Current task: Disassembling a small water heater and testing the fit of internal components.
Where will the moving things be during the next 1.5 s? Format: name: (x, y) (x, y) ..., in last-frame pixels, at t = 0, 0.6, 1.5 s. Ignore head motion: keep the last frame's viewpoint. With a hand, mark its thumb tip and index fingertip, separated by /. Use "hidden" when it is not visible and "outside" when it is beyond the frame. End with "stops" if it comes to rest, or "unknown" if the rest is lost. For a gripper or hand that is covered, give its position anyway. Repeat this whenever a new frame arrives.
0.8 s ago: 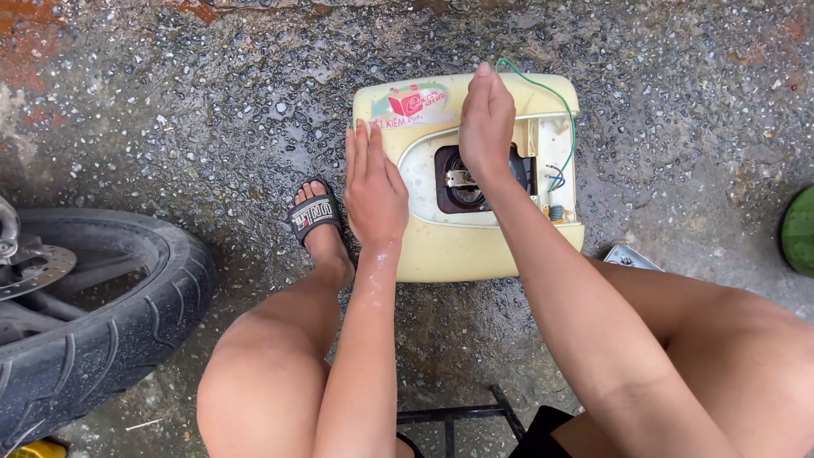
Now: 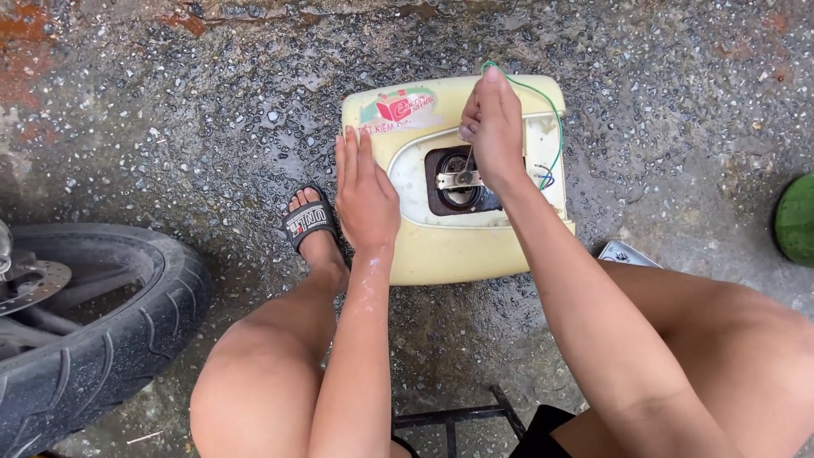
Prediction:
right hand: (490, 70)/(478, 103) (383, 128)/(411, 152) (485, 76)/(475, 109)

